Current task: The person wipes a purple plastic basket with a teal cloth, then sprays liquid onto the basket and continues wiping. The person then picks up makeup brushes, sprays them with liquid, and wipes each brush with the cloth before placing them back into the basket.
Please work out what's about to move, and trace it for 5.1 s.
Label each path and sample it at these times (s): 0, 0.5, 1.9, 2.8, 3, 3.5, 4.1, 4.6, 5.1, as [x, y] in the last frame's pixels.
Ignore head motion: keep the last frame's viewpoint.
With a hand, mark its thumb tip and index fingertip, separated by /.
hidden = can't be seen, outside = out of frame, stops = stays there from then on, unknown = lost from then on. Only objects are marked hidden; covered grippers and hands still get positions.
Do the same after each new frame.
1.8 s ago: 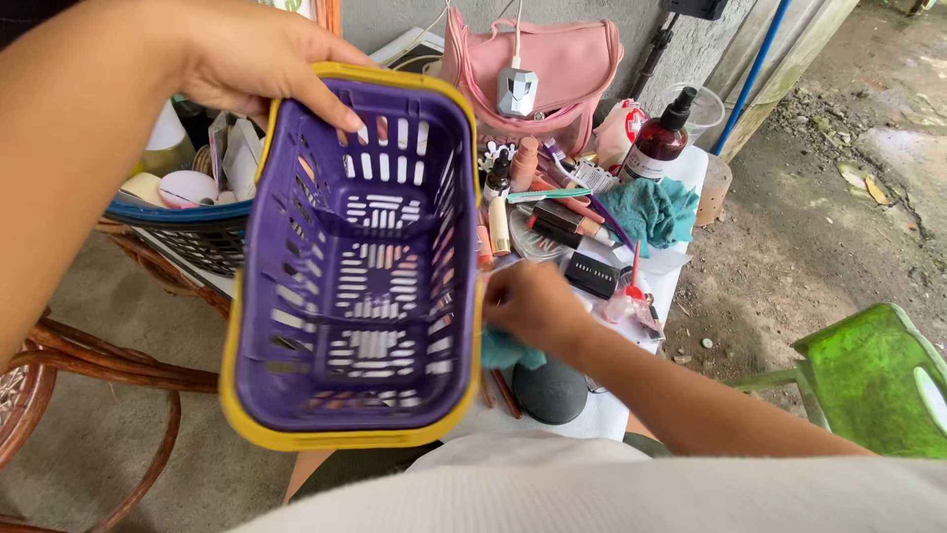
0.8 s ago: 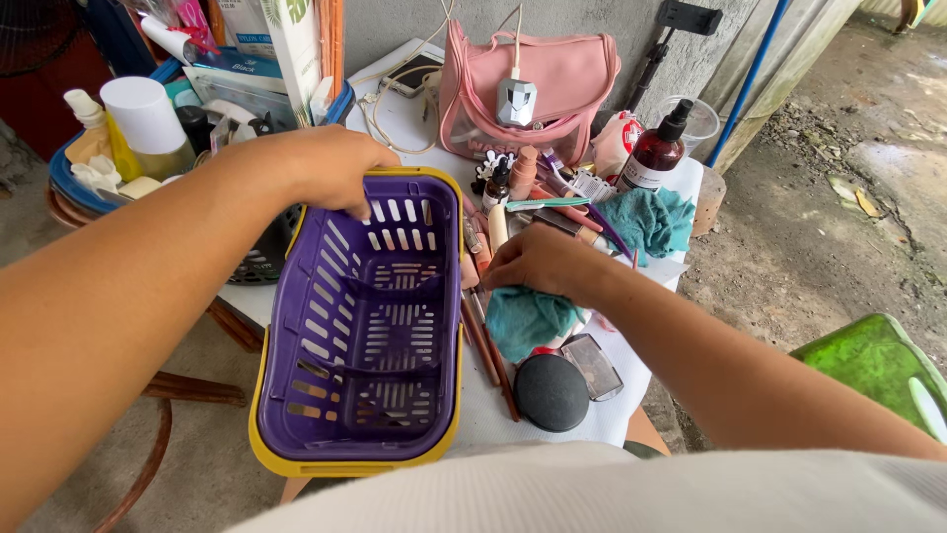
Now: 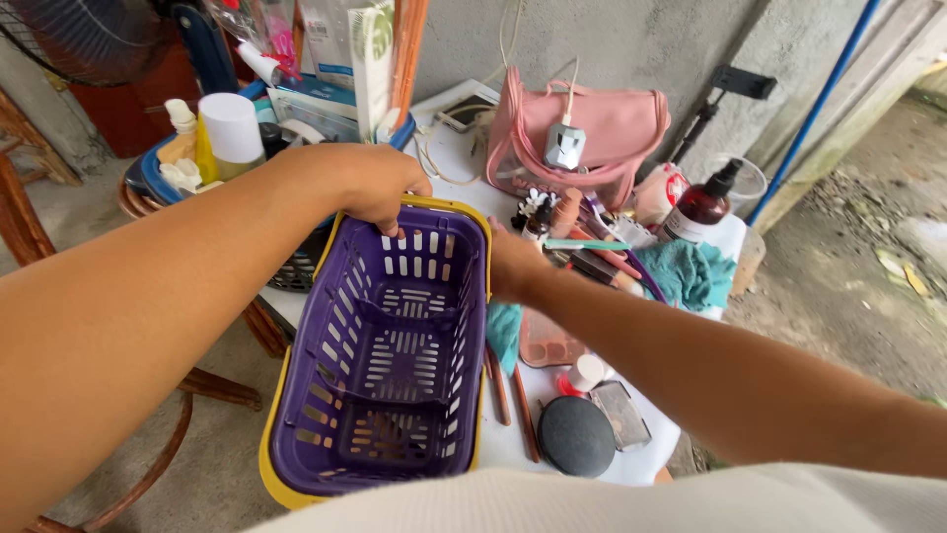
purple plastic basket with yellow rim: [385, 352] [392, 328] [421, 311] [441, 301] stops
teal cloth: [505, 332] [605, 362] [539, 445] [585, 395] [632, 330] [633, 247] [637, 259] [679, 265] [600, 356]
bunch of makeup brushes: [511, 392] [511, 392] hidden [581, 273] [587, 299] [644, 323] [613, 330] [648, 288] [661, 230]
left hand: [389, 240]/[416, 212] [424, 234]/[447, 213] [422, 222]/[441, 196] [571, 246]/[585, 252] [561, 238]/[577, 248] [643, 285]/[648, 295] [625, 274]/[621, 296] [580, 218]/[604, 221] [593, 203]/[613, 202]
right hand: [470, 287]/[457, 242] [580, 328]/[581, 271] [508, 376]/[520, 368] [575, 314]/[566, 318] [681, 262]/[654, 271] [657, 255]/[649, 229] [651, 238]/[636, 229] [729, 227]/[689, 228] [610, 271]/[588, 288]

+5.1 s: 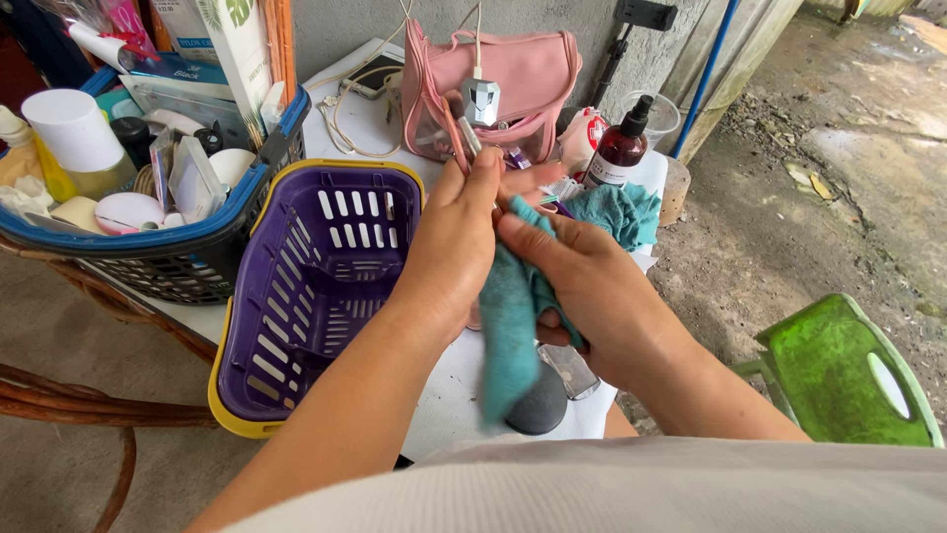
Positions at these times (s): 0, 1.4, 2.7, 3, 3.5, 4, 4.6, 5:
teal cloth: [513, 311] [544, 276] [584, 270] [495, 248] [567, 281] [663, 209] [606, 203] [601, 230]
bunch of makeup brushes: [476, 170] [480, 175] [451, 188] [411, 201] [383, 163] [373, 189] [399, 205] [418, 232]
left hand: [485, 154]/[510, 151] [463, 133]/[486, 151] [490, 115]/[478, 156] [492, 154]/[486, 183] [417, 78]/[421, 110] [421, 150]/[421, 165] [466, 213]/[456, 208] [465, 232]/[450, 269]
right hand: [511, 224]/[494, 244] [564, 201]/[532, 229] [595, 231]/[576, 241] [513, 200]/[505, 196] [563, 218]/[546, 233] [708, 158]/[660, 163] [643, 163]/[616, 160] [629, 153]/[597, 164]

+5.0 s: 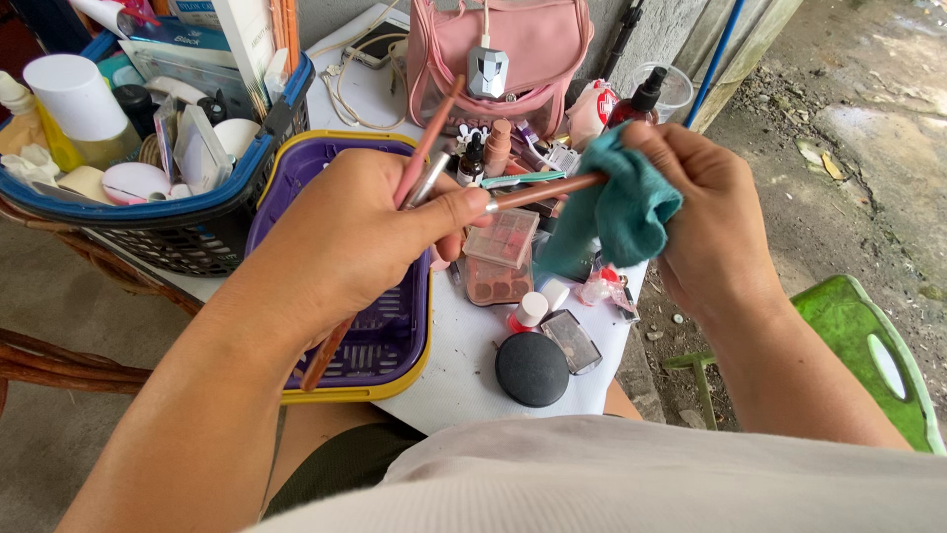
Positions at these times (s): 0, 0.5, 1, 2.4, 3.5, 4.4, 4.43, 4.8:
teal cloth: [618, 204] [591, 193] [648, 122] [606, 280] [653, 246] [632, 233] [627, 237] [628, 272]
bunch of makeup brushes: [429, 200] [419, 219] [394, 225] [456, 138] [429, 88] [439, 155] stops
amber spray bottle: [636, 107] [636, 107] [627, 107] [575, 243] [612, 232] [631, 204] [626, 207] [631, 259]
left hand: [479, 200]/[461, 240] [467, 213]/[466, 238] [439, 222]/[446, 241] [451, 68]/[476, 97] [427, 55]/[458, 70] [444, 145]/[458, 159] stops
right hand: [653, 122]/[617, 133] [614, 141]/[590, 150] [645, 81]/[699, 70] [559, 277]/[539, 208] [604, 259]/[530, 177] [582, 236]/[579, 77] [580, 239]/[576, 80] [579, 281]/[554, 152]

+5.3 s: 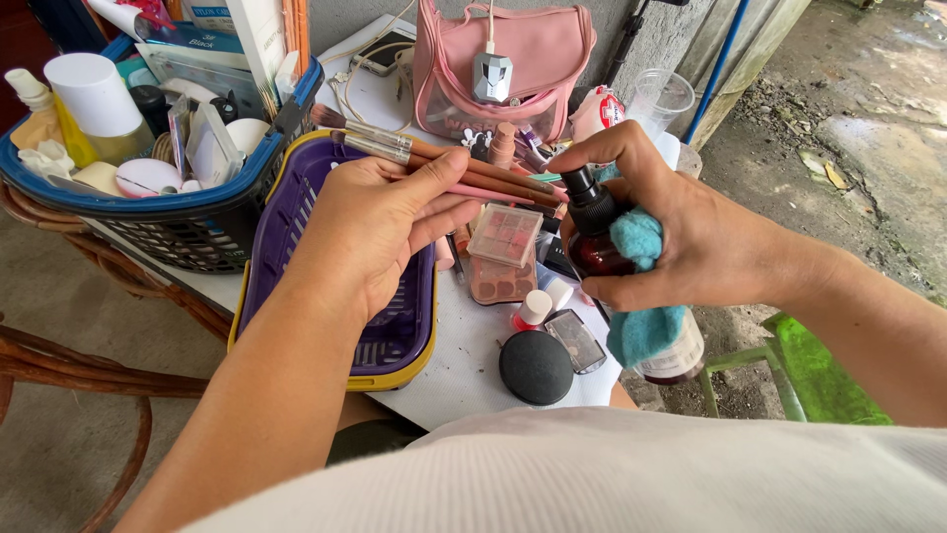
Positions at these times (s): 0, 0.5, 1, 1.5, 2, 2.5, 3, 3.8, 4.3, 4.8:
teal cloth: [642, 289] [620, 298] [606, 300] [645, 303] [641, 292] [631, 294] [757, 79] [662, 137] [501, 196] [546, 208]
bunch of makeup brushes: [444, 166] [465, 170] [463, 181] [452, 172] [458, 165] [459, 159] [432, 168] [438, 186] [427, 151] [472, 112]
amber spray bottle: [621, 269] [599, 276] [586, 283] [626, 281] [621, 263] [615, 265] [720, 79] [620, 117] [643, 97] [643, 97]
left hand: [455, 154]/[465, 173] [505, 161]/[520, 183] [496, 176]/[518, 204] [443, 153]/[471, 177] [474, 150]/[500, 174] [470, 147]/[489, 168] [436, 153]/[456, 168] [443, 172]/[461, 189] [473, 163]/[491, 177] [503, 116]/[520, 137]
right hand: [593, 292]/[561, 163] [572, 300]/[535, 171] [551, 299]/[515, 170] [593, 302]/[573, 180] [583, 293]/[570, 149] [574, 286]/[565, 154] [753, 46]/outside [619, 144]/[653, 97] [507, 204]/[492, 165] [538, 184]/[531, 219]

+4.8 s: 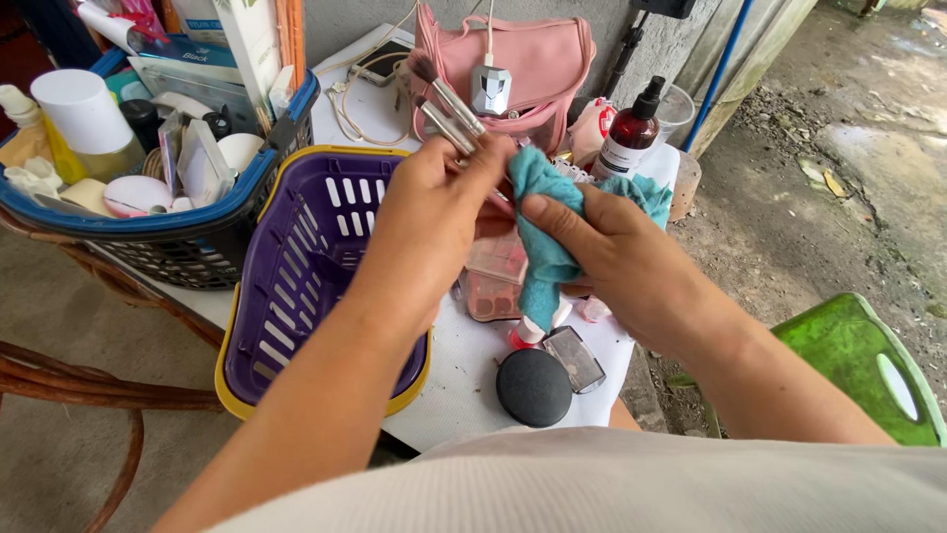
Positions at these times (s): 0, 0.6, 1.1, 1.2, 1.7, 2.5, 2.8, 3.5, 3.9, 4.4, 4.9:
teal cloth: [545, 230] [575, 253] [576, 258] [596, 279] [646, 243] [605, 188] [589, 212] [637, 181] [556, 224] [713, 139] [581, 192]
bunch of makeup brushes: [471, 136] [487, 166] [507, 158] [504, 181] [521, 242] [553, 237] [540, 214] [541, 237] [557, 206] [544, 258] [547, 228]
left hand: [500, 142]/[518, 160] [442, 102]/[481, 88] [493, 160]/[519, 169] [443, 146]/[465, 150] [513, 233]/[493, 283] [547, 266]/[549, 286] [511, 238]/[508, 260] [521, 261]/[535, 294] [542, 257]/[545, 276] [510, 294]/[517, 333] [536, 246]/[559, 283]
right hand: [536, 207]/[530, 239] [562, 232]/[549, 248] [578, 245]/[564, 259] [588, 263]/[571, 277] [641, 219]/[618, 232] [615, 176]/[597, 171] [599, 197]/[571, 191] [670, 157]/[647, 157] [560, 204]/[533, 197] [752, 116]/[718, 106] [580, 177]/[551, 168]

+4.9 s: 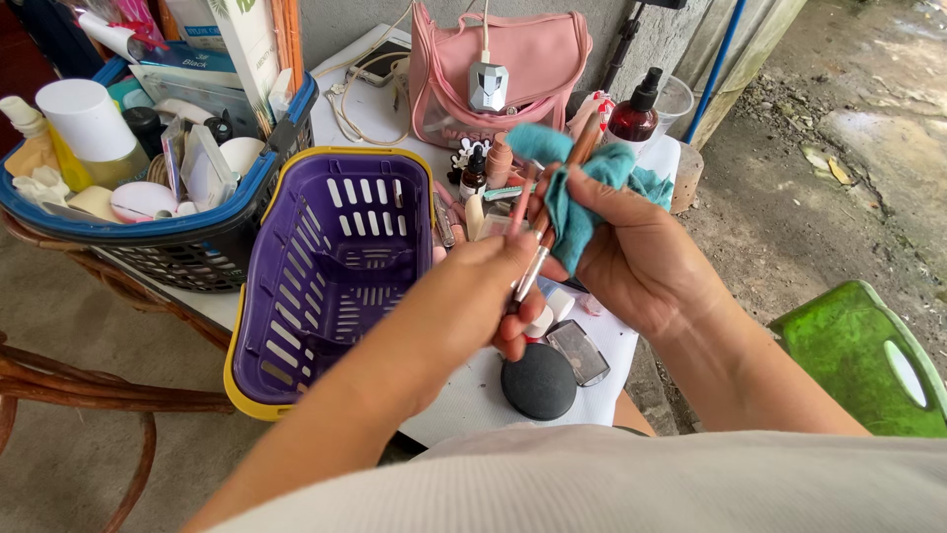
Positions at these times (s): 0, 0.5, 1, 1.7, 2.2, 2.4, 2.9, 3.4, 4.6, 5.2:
teal cloth: [573, 185] [616, 163] [623, 169] [579, 256] [585, 254] [584, 267] [561, 226] [570, 173] [528, 224] [608, 200]
bunch of makeup brushes: [540, 222] [479, 201] [530, 217] [506, 188] [502, 98] [528, 104] [507, 154] [523, 166] [531, 175] [537, 253]
left hand: [529, 240]/[554, 276] [459, 218]/[486, 249] [525, 252]/[535, 280] [508, 215]/[509, 257] [521, 146]/[515, 140] [547, 153]/[548, 141] [512, 185]/[509, 223] [525, 214]/[520, 236] [512, 263]/[507, 248] [527, 281]/[535, 308]
right hand: [571, 170]/[542, 162] [653, 155]/[607, 154] [626, 177]/[599, 180] [594, 227]/[598, 203] [658, 189]/[582, 220] [600, 218]/[552, 231] [574, 188]/[541, 177] [589, 120]/[565, 131] [543, 199]/[513, 202] [640, 148]/[622, 147]

